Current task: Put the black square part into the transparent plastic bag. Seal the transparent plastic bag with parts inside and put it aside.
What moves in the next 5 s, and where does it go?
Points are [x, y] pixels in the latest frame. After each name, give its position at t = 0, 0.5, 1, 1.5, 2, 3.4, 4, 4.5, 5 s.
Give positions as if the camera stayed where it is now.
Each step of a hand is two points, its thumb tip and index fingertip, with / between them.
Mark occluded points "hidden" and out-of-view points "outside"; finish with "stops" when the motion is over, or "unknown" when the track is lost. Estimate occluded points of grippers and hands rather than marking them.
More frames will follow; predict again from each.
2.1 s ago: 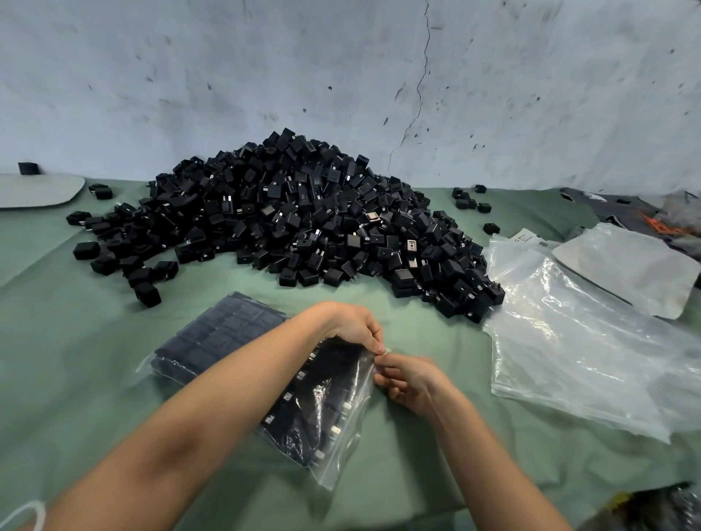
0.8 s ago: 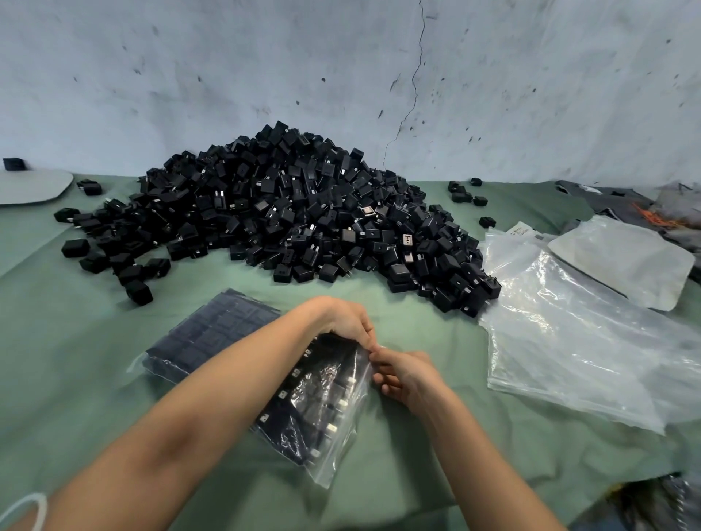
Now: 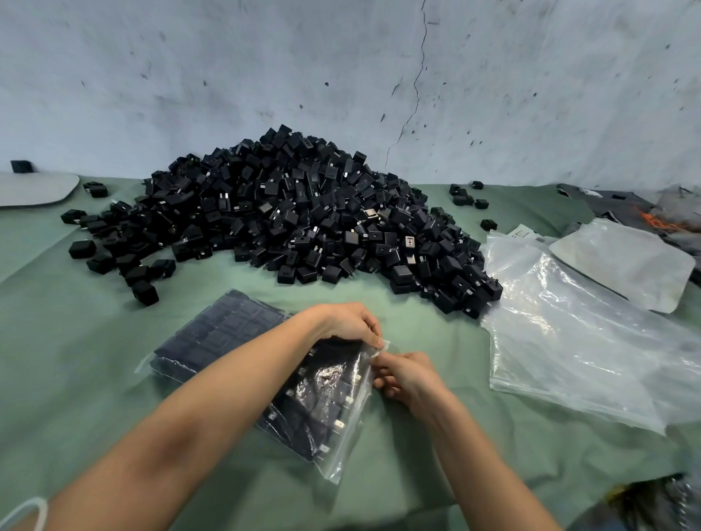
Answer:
clear zip bag packed with black chargers: [268, 374] [268, 375] [265, 371] [265, 371] [264, 370] [262, 368] [260, 369] [259, 369] [248, 364]
left hand: [383, 347]/[380, 347] [384, 343]/[380, 344] [382, 332]/[377, 334] [380, 330]/[377, 332] [377, 323]/[373, 323] [377, 318]/[372, 319] [375, 317]/[371, 319] [376, 316]/[372, 319] [312, 333]/[300, 304]
right hand: [369, 362]/[374, 371] [365, 367]/[367, 375] [361, 378]/[362, 384] [360, 387]/[361, 394] [360, 402]/[360, 408] [352, 448]/[358, 449] [351, 427]/[358, 436] [359, 403]/[362, 414] [328, 351]/[358, 325]

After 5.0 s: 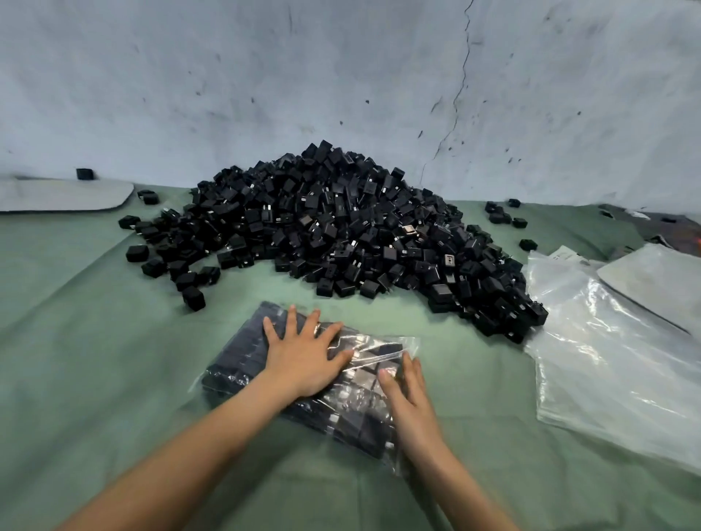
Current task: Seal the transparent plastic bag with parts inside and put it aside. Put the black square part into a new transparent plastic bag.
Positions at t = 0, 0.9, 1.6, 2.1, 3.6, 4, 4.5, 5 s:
clear zip bag packed with black chargers: [312, 381] [153, 365] stops
new clear zip bag: hidden hidden [657, 378] [446, 395] [360, 366] [358, 348] [353, 351] [361, 345]
black square charger: hidden hidden hidden hidden hidden hidden [501, 324] [439, 403]
left hand: [353, 348]/[340, 318] [364, 377]/[361, 344] [398, 380]/[397, 349] [344, 319]/[350, 309] [383, 375]/[380, 381] [404, 430]/[412, 429] [418, 432]/[413, 434] [404, 448]/[419, 426]
right hand: [373, 369]/[401, 343] [422, 339]/[413, 334] [634, 359]/[624, 361] [533, 397]/[526, 387] [430, 418]/[436, 418] [460, 343]/[469, 320] [485, 343]/[485, 344] [427, 413]/[436, 396]

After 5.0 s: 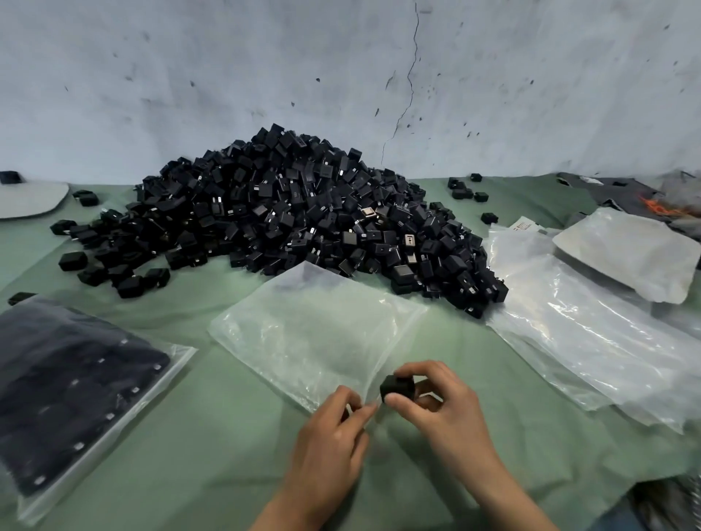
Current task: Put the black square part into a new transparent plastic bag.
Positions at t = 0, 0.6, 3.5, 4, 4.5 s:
new clear zip bag: [318, 336] [342, 350] hidden hidden [398, 386]
black square charger: [398, 388] [403, 411] hidden hidden [297, 346]
right hand: [386, 399]/[394, 381] [384, 419]/[363, 385] unknown

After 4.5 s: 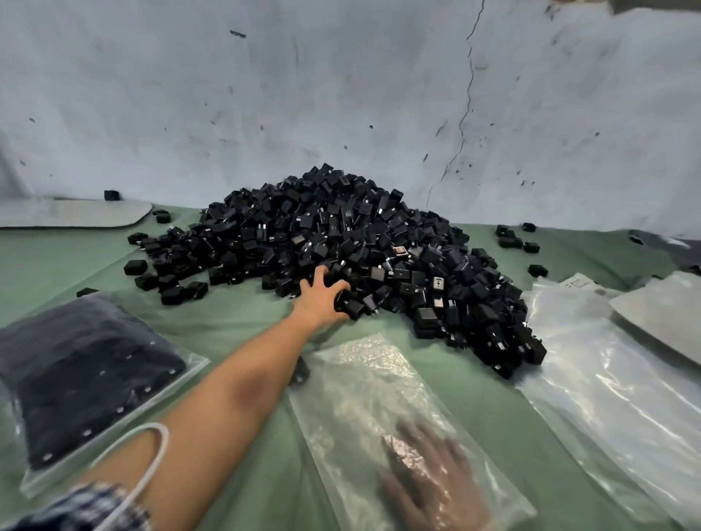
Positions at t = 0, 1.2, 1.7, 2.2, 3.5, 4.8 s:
new clear zip bag: [400, 438] [394, 475] [394, 475] [394, 475] [394, 475] [404, 448]
handful of black square chargers: [337, 293] [302, 418] [260, 378] [263, 379] [277, 381] [256, 365]
black square charger: hidden [336, 323] [350, 318] [318, 309] outside [312, 369]
left hand: [350, 318]/[347, 291] [310, 398]/[333, 386] [267, 358]/[288, 347] [264, 346]/[288, 345] [274, 352]/[291, 354] [254, 338]/[262, 341]
right hand: [373, 479]/[371, 429] [409, 507]/[403, 517] [350, 322]/[351, 294] [306, 317]/[318, 295] outside [334, 399]/[324, 386]

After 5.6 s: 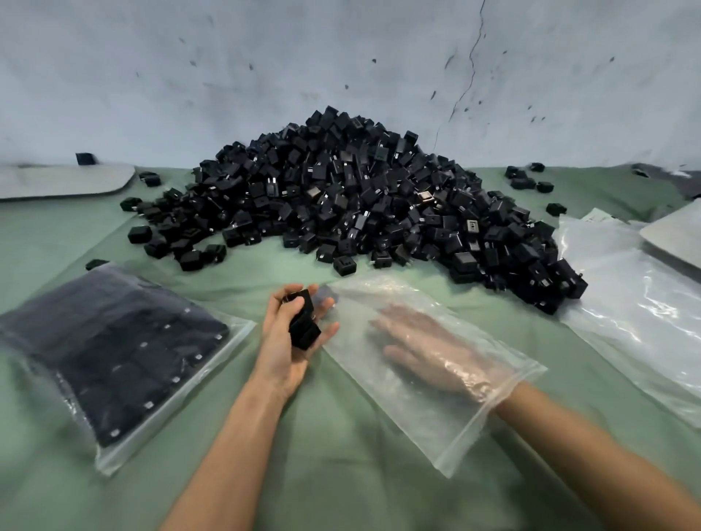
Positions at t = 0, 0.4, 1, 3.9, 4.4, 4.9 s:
new clear zip bag: [422, 361] [430, 367] [430, 367] [386, 352] [381, 353] [377, 357]
handful of black square chargers: [301, 321] [363, 332] [365, 361] [379, 399] [381, 401] [370, 347]
black square charger: hidden hidden [392, 325] hidden hidden [315, 306]
left hand: [302, 299]/[302, 288] [372, 315]/[387, 285] [389, 337]/[417, 327] [405, 379]/[446, 379] [406, 379]/[446, 383] [368, 305]/[387, 327]
right hand: [379, 344]/[368, 314] [506, 375]/[489, 386] [418, 356]/[411, 372] unknown

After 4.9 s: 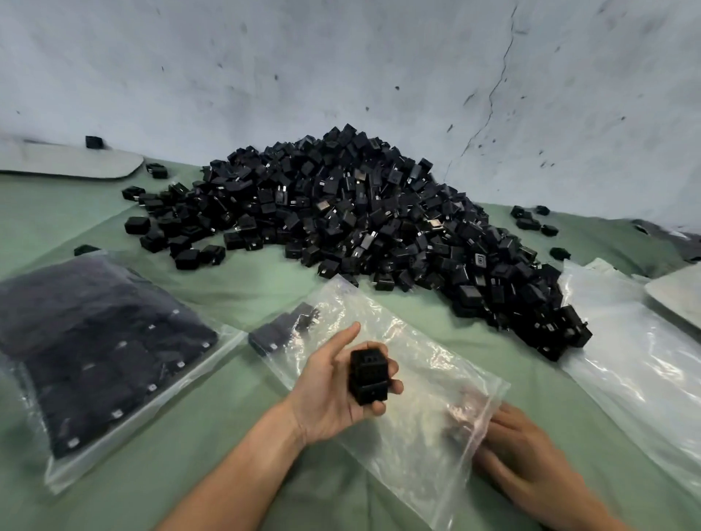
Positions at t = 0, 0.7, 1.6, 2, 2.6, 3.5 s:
new clear zip bag: [389, 394] [389, 394] [394, 391] [425, 410] [428, 438] [424, 426]
handful of black square chargers: [369, 376] [380, 415] hidden hidden hidden [300, 328]
black square charger: hidden [421, 375] [517, 449] [434, 396] [349, 341] [349, 325]
left hand: [373, 330]/[389, 356] [404, 355]/[429, 371] [477, 430]/[460, 427] [521, 449]/[501, 444] [344, 327]/[353, 318] [293, 338]/[312, 319]
right hand: [464, 438]/[440, 421] [420, 402]/[397, 386] [522, 477]/[491, 461] unknown

